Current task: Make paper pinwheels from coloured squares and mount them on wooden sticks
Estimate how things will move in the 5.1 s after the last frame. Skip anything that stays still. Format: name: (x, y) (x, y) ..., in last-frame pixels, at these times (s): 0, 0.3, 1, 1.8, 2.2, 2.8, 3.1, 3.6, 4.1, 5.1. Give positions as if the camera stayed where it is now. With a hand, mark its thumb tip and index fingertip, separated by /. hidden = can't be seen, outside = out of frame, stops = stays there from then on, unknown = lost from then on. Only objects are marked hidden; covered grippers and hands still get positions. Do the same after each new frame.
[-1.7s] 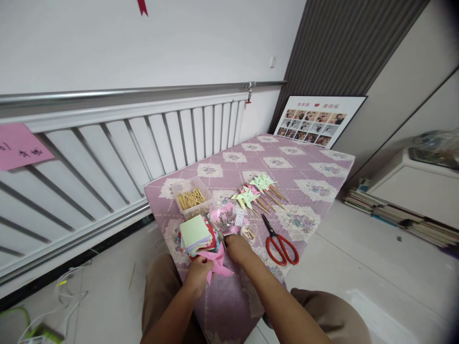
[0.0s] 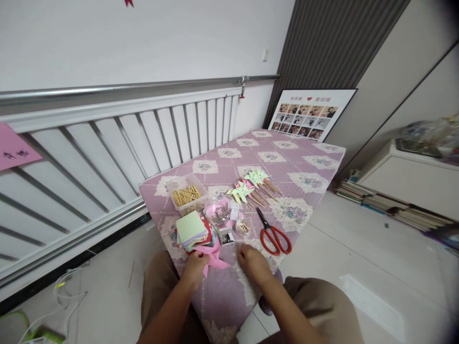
pink paper pinwheel: (212, 257) (215, 257) (221, 256) (229, 259) (230, 257) (230, 256) (230, 256) (231, 256) stops
right hand: (242, 253)/(241, 257) (241, 255)/(239, 259) (242, 253)/(243, 258) (243, 257)/(243, 262) (246, 259)/(242, 263) (240, 263)/(236, 263) (241, 261)/(244, 266) (241, 263)/(236, 262) (239, 266)/(238, 272) (241, 263)/(242, 271)

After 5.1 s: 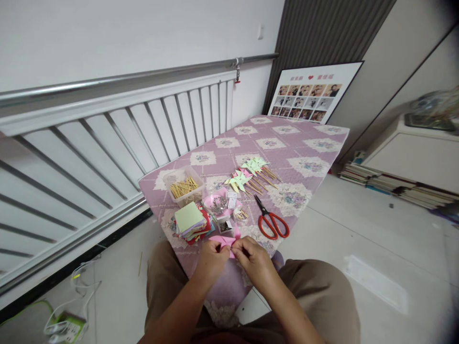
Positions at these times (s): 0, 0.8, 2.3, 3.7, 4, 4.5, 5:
pink paper pinwheel: (228, 244) (228, 244) (229, 245) (238, 252) (239, 255) (237, 258) (236, 257)
left hand: (226, 247)/(223, 256) (226, 248)/(222, 256) (227, 248)/(230, 252) (224, 255)/(229, 252) (227, 257)/(230, 255) (225, 260)/(229, 257) (224, 259)/(229, 255)
right hand: (236, 248)/(236, 255) (236, 249)/(236, 257) (235, 248)/(237, 256) (233, 249)/(234, 252) (233, 254)/(232, 254) stops

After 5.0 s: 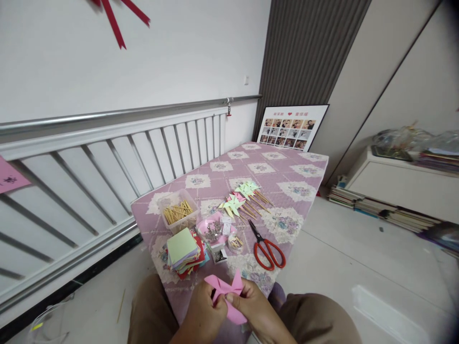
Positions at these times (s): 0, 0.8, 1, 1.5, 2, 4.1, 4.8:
pink paper pinwheel: (229, 293) (224, 295) (222, 297) (214, 288) (206, 276) (210, 276) (212, 277)
small metal pin: hidden (222, 295) (219, 293) (212, 288) (206, 275) hidden hidden
left hand: (217, 296)/(222, 291) (217, 297)/(222, 295) (217, 299)/(221, 297) (212, 287)/(212, 287) (206, 274)/(206, 272) (211, 277)/(211, 276) (207, 278)/(211, 275)
right hand: (226, 294)/(222, 294) (220, 292)/(219, 293) (218, 294)/(217, 296) (223, 278)/(221, 288) (225, 274)/(227, 279) (168, 211)/(171, 207) (173, 196)/(176, 194)

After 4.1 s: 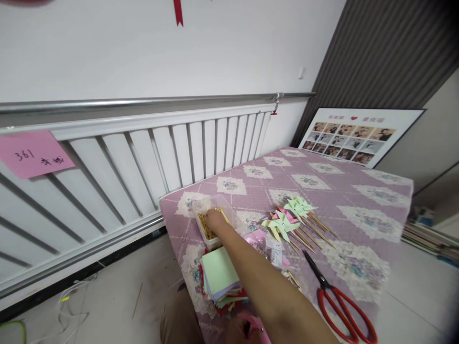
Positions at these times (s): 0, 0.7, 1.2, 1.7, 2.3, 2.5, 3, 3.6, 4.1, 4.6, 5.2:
pink paper pinwheel: (258, 329) (262, 332) (265, 335) (257, 328) outside outside outside outside outside outside (259, 316)
wooden stick: hidden hidden (251, 244) outside outside outside outside outside outside outside outside
left hand: (260, 331)/(259, 328) (255, 331)/(260, 328) (255, 331)/(261, 327) (260, 327)/(258, 325) outside outside outside outside outside outside (268, 321)/(258, 327)
right hand: (203, 221)/(205, 216) (212, 206)/(215, 203) (247, 224)/(245, 231) outside outside outside outside outside outside outside outside

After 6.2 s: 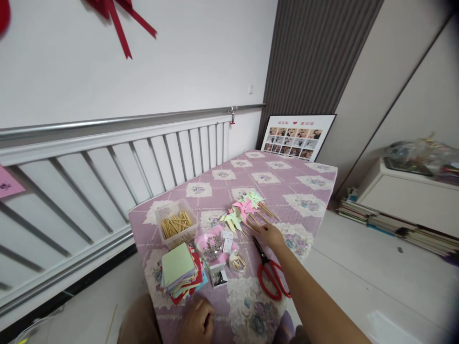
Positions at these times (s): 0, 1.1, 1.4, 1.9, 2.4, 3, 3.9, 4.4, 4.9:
left hand: (206, 316)/(213, 318) (205, 317)/(212, 319) (205, 317)/(212, 321) (205, 318)/(211, 321) (204, 318)/(211, 323) (204, 319)/(211, 322) (177, 274)/(175, 263) (177, 273)/(177, 265) (175, 272)/(178, 268)
right hand: (257, 227)/(260, 233) (246, 274)/(244, 274) (242, 289)/(239, 287) (241, 290)/(238, 290) (239, 291)/(237, 290) stops

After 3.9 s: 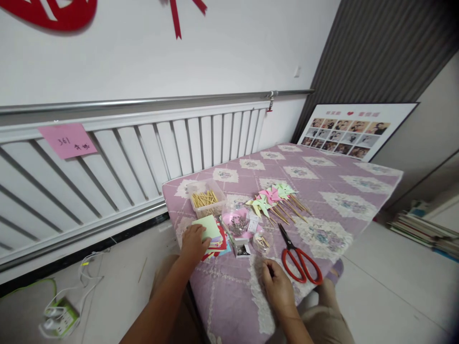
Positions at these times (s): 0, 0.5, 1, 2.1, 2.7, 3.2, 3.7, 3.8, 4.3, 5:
pale green paper square: (207, 227) (207, 227) (207, 227) (206, 228) (204, 224) (220, 240) (195, 233) (196, 234) (178, 247) (165, 253)
pale yellow paper square: hidden hidden hidden hidden (209, 232) (225, 256) (220, 250) (220, 250) (218, 250) (214, 249)
left hand: (207, 238)/(206, 230) (207, 238)/(207, 232) (206, 236)/(208, 234) (201, 234)/(205, 233) (194, 224)/(198, 222) (210, 249)/(217, 244) (193, 235)/(193, 231) (188, 236)/(187, 235) (173, 248)/(169, 248) (161, 256)/(158, 255)
right hand: (264, 265)/(261, 264) (263, 264)/(262, 264) (263, 263)/(261, 264) (263, 264)/(261, 264) (263, 264)/(261, 265) (264, 265)/(261, 265) (263, 265)/(261, 266) (262, 265)/(261, 265) (234, 261)/(233, 259) (225, 253)/(223, 250)

